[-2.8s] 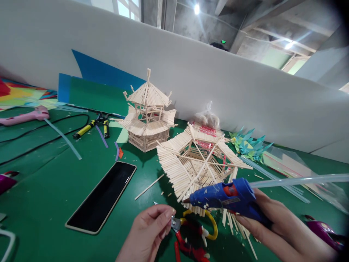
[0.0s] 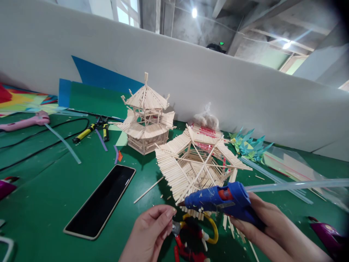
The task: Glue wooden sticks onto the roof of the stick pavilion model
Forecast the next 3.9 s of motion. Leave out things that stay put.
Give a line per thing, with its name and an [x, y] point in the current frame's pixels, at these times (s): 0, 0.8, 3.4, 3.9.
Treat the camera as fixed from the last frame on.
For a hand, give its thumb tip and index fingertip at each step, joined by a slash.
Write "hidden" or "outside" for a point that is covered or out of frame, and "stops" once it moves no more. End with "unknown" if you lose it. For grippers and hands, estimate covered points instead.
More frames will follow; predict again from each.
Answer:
blue hot glue gun: [226, 199] [227, 200] [264, 196] [264, 196]
short wooden stick piece: [175, 210] [175, 210] [174, 234] hidden
right hand: [237, 223]/[228, 200] [238, 223]/[229, 203] [178, 226]/[180, 235] [208, 208]/[201, 206]

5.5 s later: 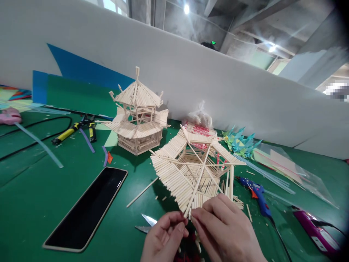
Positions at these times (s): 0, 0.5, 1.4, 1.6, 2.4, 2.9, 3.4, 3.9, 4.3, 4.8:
right hand: [198, 216]/[192, 218] [196, 215]/[190, 218] [197, 217]/[190, 219] [198, 218]/[189, 216] [198, 220]/[188, 216] [200, 219]/[189, 219] [210, 201]/[211, 203] [198, 207]/[198, 205] [202, 209]/[198, 212] [198, 220]/[194, 214]

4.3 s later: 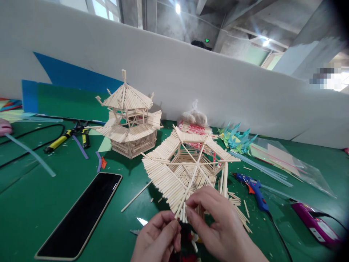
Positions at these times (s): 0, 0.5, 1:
right hand: [192, 210]/[188, 213] [188, 221]/[184, 215] [187, 221]/[183, 214]

